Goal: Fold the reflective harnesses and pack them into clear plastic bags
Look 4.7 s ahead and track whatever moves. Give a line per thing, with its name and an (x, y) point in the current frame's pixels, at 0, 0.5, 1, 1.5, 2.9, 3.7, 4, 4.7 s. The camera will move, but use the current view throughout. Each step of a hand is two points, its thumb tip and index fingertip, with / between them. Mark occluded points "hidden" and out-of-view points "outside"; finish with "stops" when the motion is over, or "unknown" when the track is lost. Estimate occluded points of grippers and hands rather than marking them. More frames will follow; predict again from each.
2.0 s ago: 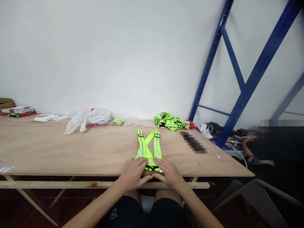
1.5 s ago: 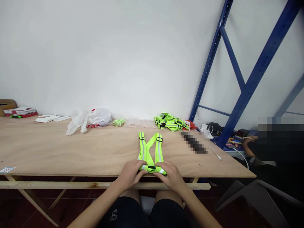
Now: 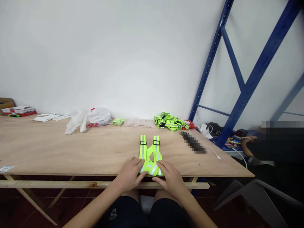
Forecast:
neon yellow reflective harness: (151, 158) (152, 158) (152, 155) (153, 155) (152, 160) (154, 154) (154, 154) (155, 166)
left hand: (145, 172)/(146, 162) (145, 170)/(145, 165) (149, 151)/(146, 152) (150, 159)/(150, 159) (146, 169)/(148, 164) (150, 148)/(145, 144) (149, 147)/(148, 146) (154, 173)/(152, 161)
right hand: (154, 176)/(155, 164) (158, 170)/(156, 164) (156, 155)/(155, 153) (159, 158)/(157, 159) (159, 168)/(157, 161) (158, 151)/(161, 148) (158, 150)/(160, 152) (160, 157)/(161, 162)

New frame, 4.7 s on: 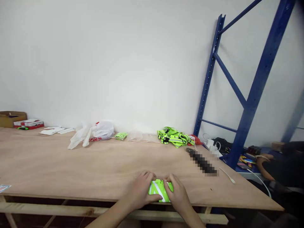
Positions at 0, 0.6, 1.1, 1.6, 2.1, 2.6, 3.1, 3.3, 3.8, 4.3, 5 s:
neon yellow reflective harness: (160, 190) (164, 196) (164, 198) (160, 195) (158, 194) (154, 190) (152, 186) (152, 185) (152, 184) (154, 188) (152, 185)
left hand: (160, 200)/(156, 184) (162, 191)/(159, 191) (159, 181)/(158, 189) (156, 178)/(158, 174) (154, 184)/(156, 162) (152, 183)/(154, 161) (151, 164)/(150, 156) (145, 159)/(147, 155) (141, 157)/(145, 154) (152, 158)/(153, 156) (139, 144)/(140, 141)
right hand: (166, 179)/(167, 185) (165, 179)/(171, 192) (166, 173)/(161, 183) (158, 175)/(156, 170) (151, 202)/(149, 175) (151, 194)/(147, 179) (151, 191)/(147, 175) (151, 192)/(147, 176) (151, 191)/(148, 180) (151, 193)/(149, 179) (150, 196)/(148, 180)

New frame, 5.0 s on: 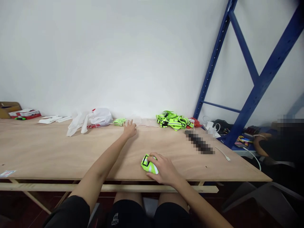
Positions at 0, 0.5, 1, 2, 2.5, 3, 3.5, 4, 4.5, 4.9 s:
neon yellow reflective harness: (150, 165) (150, 165) (150, 164) (168, 157) (171, 156) (169, 158) (167, 159) (165, 160) (167, 163) (165, 160)
clear plastic bag: (135, 123) (135, 122) (134, 118) (139, 145) (138, 150) (146, 150) (150, 150) (147, 151) stops
left hand: (138, 129)/(138, 126) (135, 127)/(135, 123) (131, 113)/(131, 109) (141, 156)/(148, 132) (139, 163)/(152, 139) (150, 164)/(159, 141) (161, 169)/(168, 145) (164, 171)/(171, 151) stops
right hand: (148, 174)/(146, 161) (148, 172)/(146, 160) (149, 170)/(147, 159) (168, 161)/(165, 152) (170, 160)/(168, 151) (169, 162)/(166, 153) (166, 164)/(163, 155) (162, 166)/(164, 152) (172, 172)/(166, 156) (167, 166)/(164, 154)

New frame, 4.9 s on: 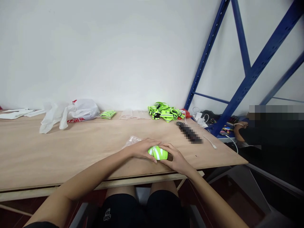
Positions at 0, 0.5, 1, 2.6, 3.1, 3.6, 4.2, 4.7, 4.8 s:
neon yellow reflective harness: (158, 153) (155, 151) (153, 151) (138, 142) stops
left hand: (157, 164)/(164, 143) (148, 164)/(159, 140) (153, 164)/(161, 141) (159, 159)/(161, 146) (160, 157)/(159, 147) (158, 156)/(160, 147) (162, 165)/(159, 148) (155, 153)/(155, 151) (154, 153)/(155, 152)
right hand: (160, 159)/(157, 147) (160, 156)/(155, 147) (154, 156)/(156, 148) (161, 161)/(156, 163) unknown

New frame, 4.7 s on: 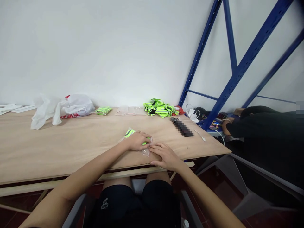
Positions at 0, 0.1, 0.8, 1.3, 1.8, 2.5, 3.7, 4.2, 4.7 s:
neon yellow reflective harness: (134, 136) (133, 137) (133, 137) (134, 137) (136, 137) (133, 132) (108, 112) stops
clear plastic bag: (138, 141) (138, 141) (138, 142) (138, 141) (140, 141) (133, 132) (108, 112) stops
neon yellow reflective harness: hidden hidden hidden hidden hidden hidden (153, 108) (154, 108) (147, 120)
left hand: (149, 146)/(150, 145) (148, 146)/(150, 145) (147, 145)/(149, 145) (147, 144)/(152, 137) (149, 145)/(153, 135) (129, 142)/(131, 126) (122, 121)/(123, 121) (122, 121)/(123, 122) (128, 126)/(132, 119)
right hand: (150, 164)/(147, 150) (151, 164)/(147, 149) (151, 164)/(147, 156) (151, 161)/(146, 153) (149, 155)/(146, 147) (153, 150)/(150, 142) (156, 129)/(153, 124) (148, 116)/(148, 114) (140, 140)/(139, 139)

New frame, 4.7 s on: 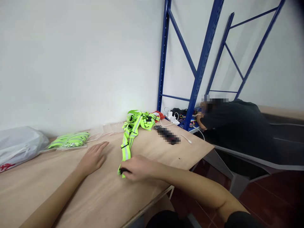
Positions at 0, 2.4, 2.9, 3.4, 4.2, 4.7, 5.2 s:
neon yellow reflective harness: (128, 143) (111, 142) (101, 146) (100, 181) (106, 170) (108, 179) (109, 184)
left hand: (104, 155)/(109, 144) outside outside outside (106, 175)/(104, 173) (82, 202)/(84, 194) (60, 197)/(66, 186)
right hand: (124, 173)/(123, 172) (157, 113)/(160, 116) (156, 122)/(153, 121) (150, 159)/(149, 157) (145, 159)/(146, 161) (151, 164)/(155, 166) (153, 165)/(157, 169)

